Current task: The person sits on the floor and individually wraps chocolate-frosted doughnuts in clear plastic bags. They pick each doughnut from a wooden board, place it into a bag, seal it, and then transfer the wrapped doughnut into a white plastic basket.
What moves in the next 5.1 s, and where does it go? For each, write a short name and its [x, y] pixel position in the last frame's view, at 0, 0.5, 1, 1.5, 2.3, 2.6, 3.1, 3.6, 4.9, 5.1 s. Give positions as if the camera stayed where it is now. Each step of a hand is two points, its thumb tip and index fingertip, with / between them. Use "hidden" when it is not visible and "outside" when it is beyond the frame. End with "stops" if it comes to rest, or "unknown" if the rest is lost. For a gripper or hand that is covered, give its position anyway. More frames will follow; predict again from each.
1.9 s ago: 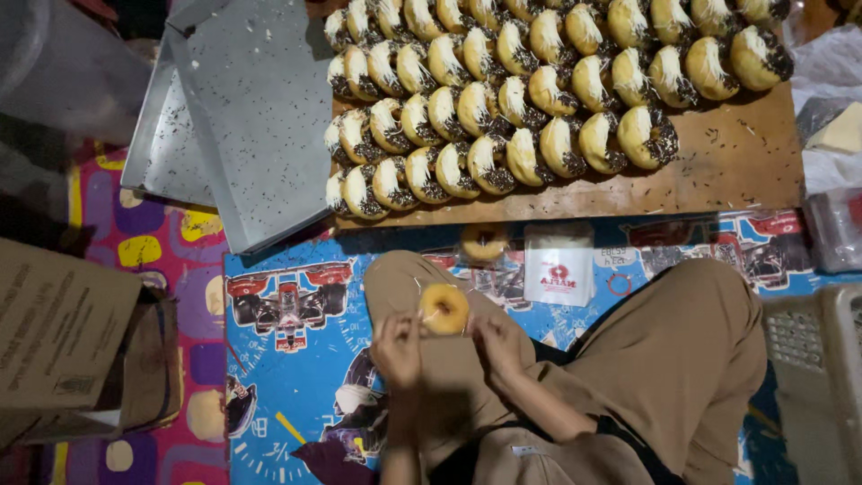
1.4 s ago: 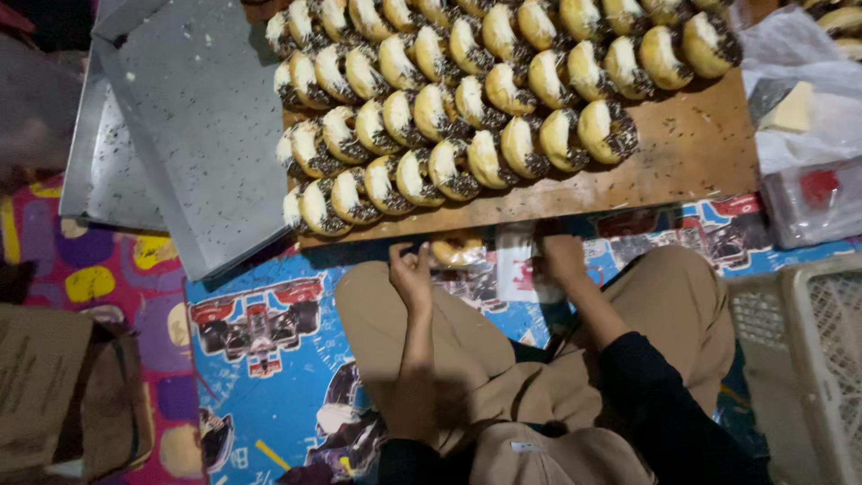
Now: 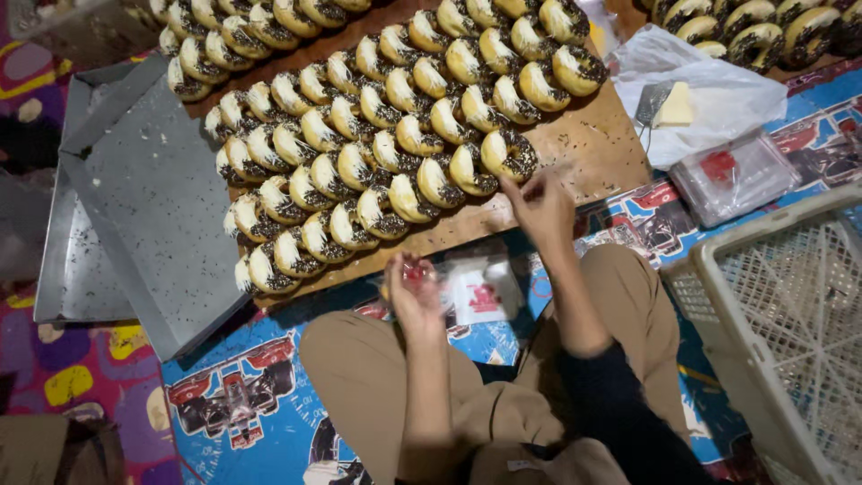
chocolate and cheese doughnut: [509, 155] [539, 168] [476, 301] [436, 288] [477, 350] [416, 301] [427, 371] [396, 380] hidden hidden
clear bag with red logo: [415, 276] [410, 292] [437, 283] [411, 304] [463, 357] [395, 320] [404, 382] [382, 387] hidden hidden
left hand: [404, 251]/[404, 251] [375, 278]/[388, 266] [394, 280]/[412, 241] [393, 282]/[415, 258] [446, 344]/[453, 342] [388, 334]/[377, 303] [367, 341]/[375, 338] [365, 406]/[366, 412] [600, 441]/[584, 322] [593, 439]/[623, 340]
right hand: [499, 187]/[526, 195] [532, 199]/[591, 145] [473, 337]/[553, 261] [440, 333]/[424, 328] [519, 281]/[516, 272] [504, 320]/[513, 272] [431, 337]/[430, 322] [411, 380]/[418, 386] [605, 431]/[652, 327] [605, 438]/[668, 351]

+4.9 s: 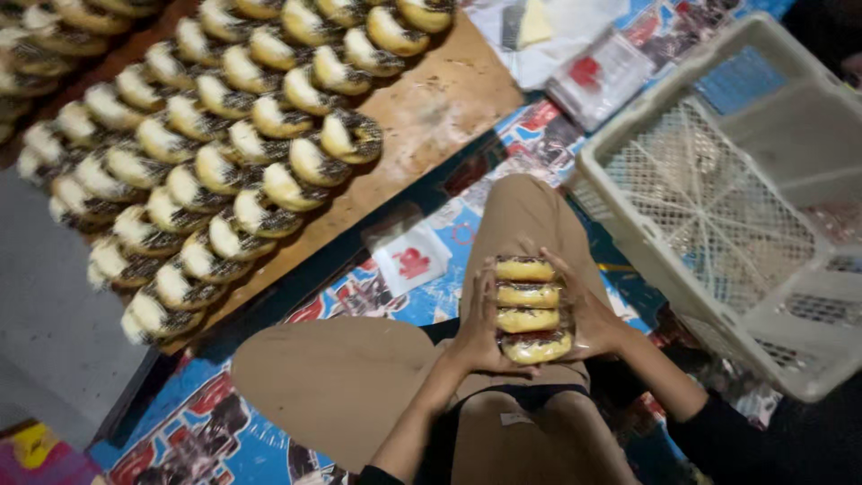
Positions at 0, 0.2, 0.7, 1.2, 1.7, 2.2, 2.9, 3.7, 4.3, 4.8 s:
chocolate and cheese doughnut: [352, 136] [352, 136] [352, 136] [352, 136] [352, 136] [352, 136] [352, 136] [405, 136] [374, 287] [333, 290]
stack of four wrapped doughnuts: [531, 310] [532, 304] [533, 301] [662, 143] [603, 158] [620, 167] stops
clear bag with red logo: [409, 257] [409, 257] [409, 257] [409, 257] [409, 257] [409, 259] [421, 227] [309, 313] [351, 282] [298, 303]
left hand: [541, 375]/[491, 271] [536, 374]/[532, 275] [548, 356]/[530, 257] [484, 253]/[443, 207] [338, 326]/[325, 313] [375, 307]/[372, 296] [417, 279]/[413, 265] [260, 312]/[273, 299] [300, 303]/[304, 261] [306, 327]/[267, 255]
right hand: [543, 363]/[551, 254] [543, 371]/[567, 273] [535, 362]/[551, 282] [640, 171]/[671, 127] [609, 130]/[608, 128] [411, 247]/[413, 241] [413, 253]/[403, 205] [403, 170]/[426, 99] [375, 326]/[386, 249] [335, 332]/[353, 244]

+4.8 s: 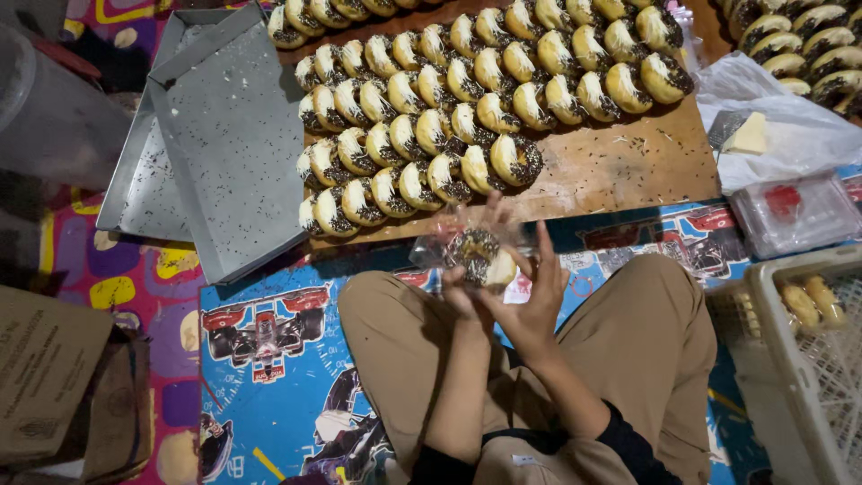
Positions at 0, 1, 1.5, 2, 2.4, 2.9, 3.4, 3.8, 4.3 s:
chocolate and cheese doughnut: [480, 260] [522, 317] [527, 350] [485, 315] [495, 342] [440, 279] [453, 335] [398, 282] [462, 257]
clear bag with red logo: [461, 252] [516, 301] [527, 343] [485, 312] [495, 339] [437, 278] [452, 332] [400, 286] [462, 257]
left hand: [469, 271]/[464, 202] [496, 267]/[510, 257] [517, 325]/[515, 322] [469, 287]/[481, 266] [482, 320]/[482, 320] [415, 295]/[411, 273] [417, 284]/[428, 284] [371, 297]/[370, 299] [444, 258]/[434, 258]
right hand: [477, 291]/[542, 227] [518, 298]/[515, 287] [533, 326]/[522, 308] [568, 284]/[564, 265] [500, 327]/[486, 300] [536, 294]/[548, 251] [463, 314]/[451, 290] [446, 286]/[441, 291] [529, 265]/[532, 258]

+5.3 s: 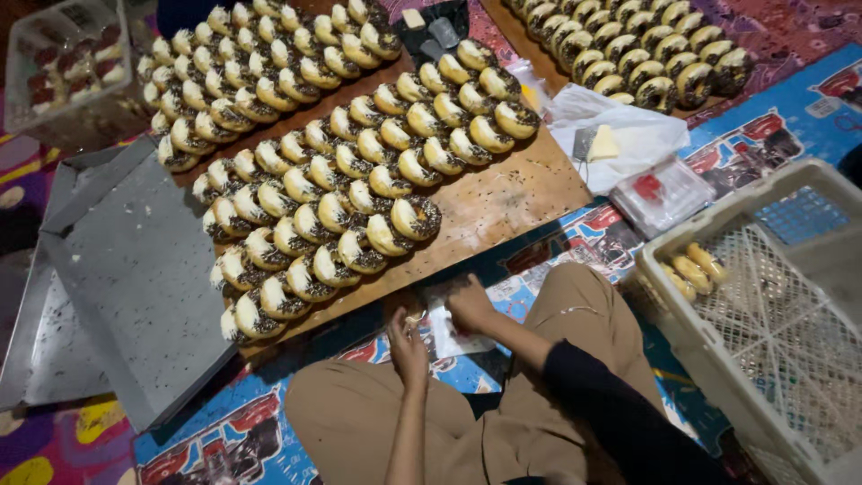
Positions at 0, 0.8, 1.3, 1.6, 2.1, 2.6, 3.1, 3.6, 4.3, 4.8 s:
chocolate and cheese doughnut: [415, 218] [415, 218] [427, 216] [464, 227] [473, 209] [476, 330] [416, 370] [411, 376] [467, 385] [452, 378]
clear bag with red logo: [451, 323] [466, 302] [375, 328] [383, 327] [398, 326] [379, 298] [379, 400] [381, 401] [443, 388] [438, 377]
left hand: [415, 324]/[404, 310] [455, 348]/[438, 320] [348, 335]/[364, 325] [353, 310]/[369, 302] [355, 335]/[374, 321] [346, 301]/[374, 266] [361, 370]/[380, 315] [377, 377]/[406, 310] [451, 338]/[464, 333] [440, 347]/[445, 349]
right hand: [455, 310]/[458, 307] [470, 325]/[464, 285] [411, 231]/[456, 190] [473, 246]/[490, 184] [456, 231]/[499, 181] [467, 364]/[555, 260] [420, 397]/[475, 320] [455, 407]/[443, 388] [444, 331]/[431, 315] [437, 352]/[426, 333]

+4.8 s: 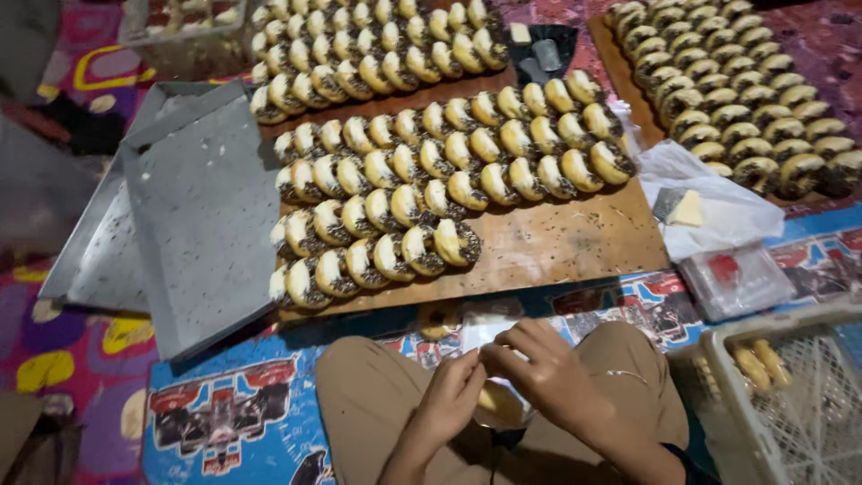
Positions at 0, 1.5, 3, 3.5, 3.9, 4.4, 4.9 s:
chocolate and cheese doughnut: [498, 400] [468, 324] hidden [421, 321] stops
chocolate and cheese doughnut: [457, 242] [457, 242] [457, 242] [457, 242] [457, 242] [475, 246] [494, 242]
clear bag with red logo: [498, 396] [466, 324] hidden [421, 321] stops
clear bag with red logo: hidden hidden [473, 347] [506, 339] [468, 322] [378, 347] [402, 346]
left hand: [485, 365]/[488, 368] [438, 374]/[398, 335] [437, 326]/[428, 333] [502, 337]/[510, 329] [436, 332]/[435, 297] [347, 334]/[366, 326] [368, 328]/[392, 314]
right hand: [492, 371]/[487, 349] [456, 351]/[491, 281] [486, 346]/[489, 342] [515, 360]/[507, 348] [474, 362]/[467, 332] [476, 265]/[507, 212] [473, 250]/[537, 212]

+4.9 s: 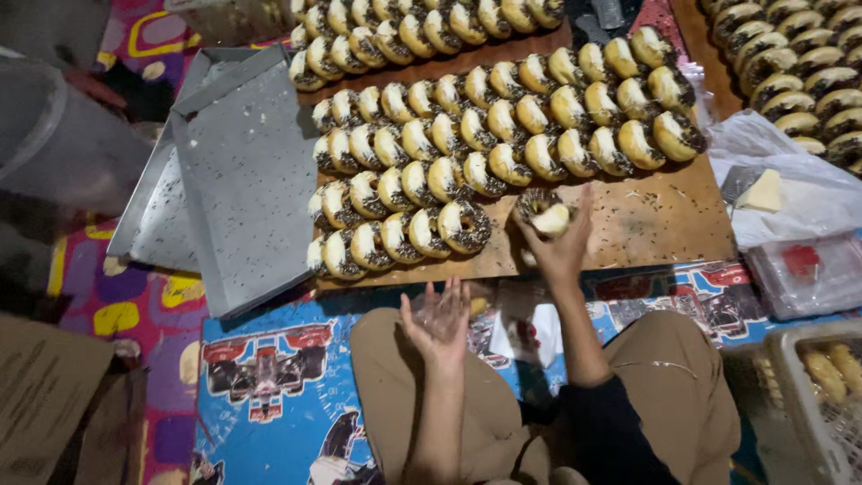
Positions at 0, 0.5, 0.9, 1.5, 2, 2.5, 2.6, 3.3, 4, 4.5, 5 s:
chocolate and cheese doughnut: [543, 213] [454, 315] [439, 317] [531, 412] [514, 433] [493, 408] [480, 400] [448, 373] [403, 309] [445, 306] [470, 297]
clear bag with red logo: [439, 318] [441, 301] [436, 304] [531, 394] [519, 424] [497, 403] [485, 395] [451, 369] [407, 314] [446, 310] [470, 300]
left hand: [405, 296]/[429, 282] [425, 312]/[435, 267] [450, 323]/[457, 261] [521, 362]/[532, 357] [505, 394]/[517, 396] [486, 373]/[504, 380] [469, 360]/[493, 362] [425, 335]/[435, 343] [380, 335]/[376, 334] [423, 312]/[413, 312] [479, 301]/[466, 291]
right hand: [518, 221]/[596, 180] [456, 341]/[503, 263] [469, 344]/[495, 278] [518, 355]/[518, 330] [519, 397]/[496, 369] [543, 340]/[543, 328] [599, 301]/[600, 296] [468, 342]/[461, 328] [453, 318]/[446, 324] [559, 313]/[583, 327] [530, 317]/[530, 315]

